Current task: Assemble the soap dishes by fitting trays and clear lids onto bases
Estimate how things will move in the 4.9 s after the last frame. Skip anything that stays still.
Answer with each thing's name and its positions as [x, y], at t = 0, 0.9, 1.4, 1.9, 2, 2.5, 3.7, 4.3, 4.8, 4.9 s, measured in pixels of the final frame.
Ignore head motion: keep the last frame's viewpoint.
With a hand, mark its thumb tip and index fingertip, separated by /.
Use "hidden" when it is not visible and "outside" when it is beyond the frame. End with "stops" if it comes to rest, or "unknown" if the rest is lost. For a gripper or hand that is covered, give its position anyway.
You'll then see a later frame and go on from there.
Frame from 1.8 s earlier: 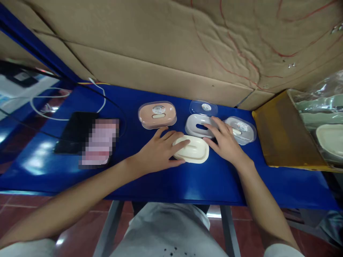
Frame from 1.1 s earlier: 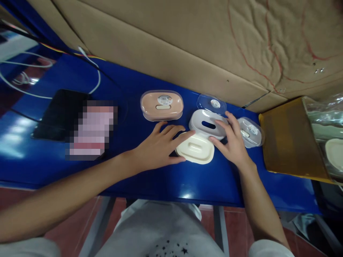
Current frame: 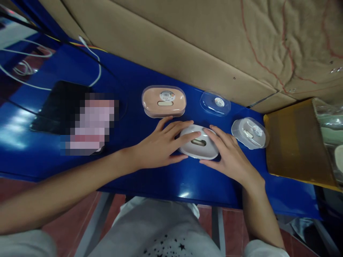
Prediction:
cream soap dish base: [199, 143] [195, 137] [194, 136] [197, 153] [197, 153] [196, 150] hidden hidden hidden hidden
lavender slotted tray: [199, 142] [195, 136] [195, 135] [197, 153] [198, 153] [196, 149] [195, 140] stops
clear lid with sticker: [215, 104] [215, 104] [215, 104] [215, 125] [216, 124] [216, 125] [195, 138] stops
left hand: [187, 152]/[200, 134] [181, 145]/[197, 137] [180, 143]/[189, 133] [181, 161]/[194, 148] [182, 163]/[196, 147] [183, 156]/[193, 138] [185, 151]/[194, 127] stops
right hand: [201, 160]/[205, 129] [197, 156]/[196, 131] [216, 129]/[216, 113] [209, 137]/[214, 121] [209, 137]/[214, 121] [210, 136]/[218, 118] [195, 157]/[196, 134] stops

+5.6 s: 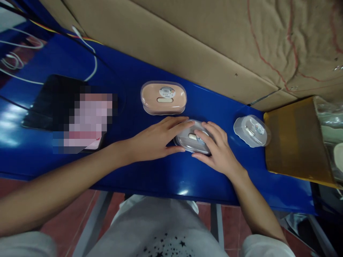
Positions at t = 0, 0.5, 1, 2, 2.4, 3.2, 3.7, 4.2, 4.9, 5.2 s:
lavender slotted tray: [193, 138] [194, 139] [194, 138] [195, 131] [195, 126] [194, 115] [189, 109] [189, 106] stops
clear lid with sticker: [194, 136] [194, 137] [195, 136] [196, 129] [196, 124] [195, 112] [191, 105] [190, 103] stops
cream soap dish base: hidden hidden hidden hidden hidden hidden hidden hidden [207, 150] [200, 152]
lavender slotted tray: [251, 131] [251, 131] [251, 131] [251, 131] [251, 131] [251, 131] [249, 130] [229, 143] [208, 151] [202, 153]
clear lid with sticker: [255, 129] [255, 129] [255, 129] [255, 129] [255, 129] [255, 129] [251, 128] [232, 141] [227, 129] [227, 124]
peach slotted tray: [164, 99] [164, 99] [164, 99] [164, 99] [164, 99] [164, 99] [157, 87] stops
clear lid with sticker: [164, 95] [164, 95] [164, 95] [164, 95] [164, 95] [164, 95] [156, 82] [155, 80] stops
left hand: [184, 149]/[195, 124] [184, 150]/[196, 125] [184, 149]/[194, 125] [183, 141]/[190, 118] [181, 135]/[189, 118] [178, 136]/[193, 123] [176, 132]/[189, 115] [181, 134]/[189, 119] [189, 164]/[200, 148] [186, 163]/[187, 152]
right hand: [192, 155]/[194, 131] [192, 156]/[195, 131] [193, 158]/[194, 130] [201, 146]/[203, 124] [201, 142]/[204, 120] [224, 134]/[230, 117] [230, 132]/[242, 115] [222, 152]/[228, 126] [221, 140]/[226, 119] [222, 131]/[231, 114]

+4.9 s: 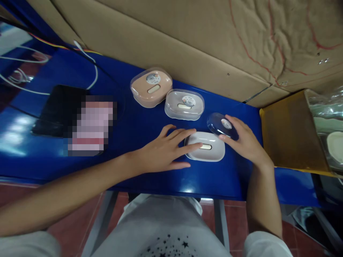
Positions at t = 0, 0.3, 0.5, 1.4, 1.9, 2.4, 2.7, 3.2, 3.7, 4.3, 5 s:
cream soap dish base: [205, 147] [199, 150] [200, 148] [197, 145] [198, 160] [198, 159] [198, 159] [197, 156] [194, 144] [197, 142] [195, 141]
lavender slotted tray: [205, 147] [200, 150] [200, 148] [216, 130] [210, 131] [210, 131] [210, 131] [213, 132] [202, 138] [198, 141] [194, 139]
clear lid with sticker: [222, 126] [223, 121] [222, 120] [229, 117] [229, 117] [225, 113] [222, 111] stops
left hand: [189, 162]/[198, 145] [186, 161]/[186, 151] [187, 158]/[188, 147] [186, 154]/[195, 134] [184, 167]/[190, 156] [185, 166]/[192, 155] [184, 167]/[195, 153] [183, 164]/[194, 145] [185, 153]/[192, 125] [182, 152]/[193, 131] [182, 149]/[192, 132]
right hand: [218, 137]/[222, 116] [219, 128]/[227, 112] [214, 139]/[210, 124] [213, 142]/[213, 128] [207, 143]/[208, 125] [224, 123]/[225, 111] [222, 126]/[220, 111] [213, 146]/[214, 127] [206, 153]/[206, 134] [202, 156]/[199, 141] [198, 157]/[192, 138]

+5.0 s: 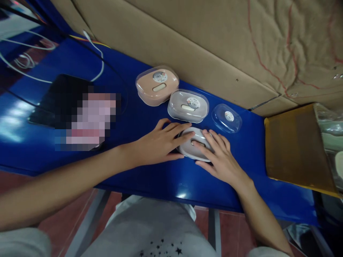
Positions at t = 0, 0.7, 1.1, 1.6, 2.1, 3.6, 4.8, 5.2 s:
lavender slotted tray: [188, 108] [188, 108] [188, 108] [188, 108] [188, 108] [188, 108] [190, 118] [194, 136]
clear lid with sticker: [189, 104] [189, 104] [189, 104] [189, 104] [189, 104] [189, 104] [191, 116] [195, 133]
lavender slotted tray: [196, 143] [199, 148] [198, 142] [197, 141] [197, 141] [197, 141] [234, 125] [238, 125]
clear lid with sticker: [227, 118] [226, 125] [215, 133] [199, 139] [198, 139] [198, 138] [237, 122] [241, 122]
left hand: [183, 152]/[194, 136] [184, 157]/[195, 140] [185, 152]/[194, 127] [185, 152]/[194, 126] [184, 152]/[194, 127] [183, 152]/[193, 127] [181, 134]/[186, 122] [185, 150]/[189, 141]
right hand: [198, 162]/[193, 142] [223, 137]/[232, 121] [218, 148]/[224, 128] [203, 159]/[207, 134] [203, 157]/[208, 135] [202, 158]/[206, 134] [223, 144]/[220, 134] [202, 151]/[200, 131]

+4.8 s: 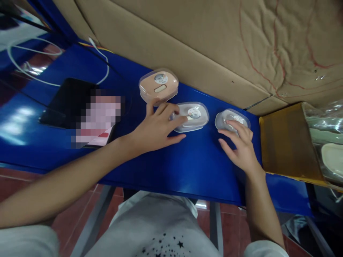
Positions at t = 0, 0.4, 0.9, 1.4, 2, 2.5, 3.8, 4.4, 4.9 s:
lavender slotted tray: [190, 118] [194, 134] [198, 128] [212, 126] [213, 127] [213, 127] [213, 127] [210, 132] [211, 133]
clear lid with sticker: [191, 115] [195, 131] [200, 126] [213, 124] [214, 125] [214, 125] [214, 125] [211, 129] [214, 108]
lavender slotted tray: [232, 124] [239, 126] stops
cream soap dish base: hidden hidden hidden hidden [175, 135] [177, 138] [165, 140] stops
peach slotted tray: [159, 89] [159, 89] [160, 88] [176, 132] [177, 136] [179, 138] [169, 110] stops
clear lid with sticker: [159, 84] [159, 84] [160, 84] [176, 128] [171, 93] [171, 87] stops
left hand: [182, 132]/[187, 121] [187, 147]/[190, 138] [172, 117]/[176, 92] [175, 142]/[182, 122] [175, 110]/[174, 87] [178, 138]/[183, 125] [177, 138]/[184, 119] [181, 132]/[186, 131] [192, 149]/[201, 141]
right hand: [222, 141]/[219, 131] [202, 148]/[200, 129] [205, 142]/[206, 124] [212, 140]/[214, 124] [188, 160]/[181, 147] [195, 158]/[188, 147] [200, 154]/[191, 143] [212, 143]/[213, 127] [215, 120]/[215, 106]

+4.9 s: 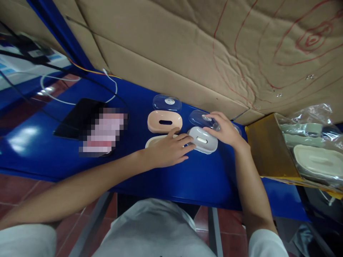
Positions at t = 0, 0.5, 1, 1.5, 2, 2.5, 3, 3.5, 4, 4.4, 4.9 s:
cream soap dish base: hidden [201, 148] [198, 149] [195, 153] [197, 162] stops
lavender slotted tray: [203, 140] [201, 147] [200, 148] [203, 142] [198, 136] stops
cream soap dish base: hidden hidden hidden hidden hidden hidden [224, 140] [224, 140] [224, 140] [223, 143] [223, 156]
lavender slotted tray: [227, 133] [227, 133] [227, 133] [227, 133] [227, 133] [227, 133] [227, 133] [227, 133] [224, 138] [223, 140] [232, 148]
left hand: [187, 155]/[194, 147] [189, 159]/[193, 159] [188, 156]/[192, 157] [189, 162]/[197, 162] [190, 173]/[192, 174] [188, 171]/[192, 171] [188, 168]/[190, 168] stops
right hand: [204, 129]/[204, 117] [202, 132]/[198, 126] [201, 162]/[198, 150] [208, 154]/[203, 144] [200, 148]/[199, 135] [225, 142]/[230, 128] [233, 135]/[235, 127] [232, 131]/[230, 123] [226, 134]/[223, 129] [218, 150]/[220, 140] [229, 152]/[229, 143]

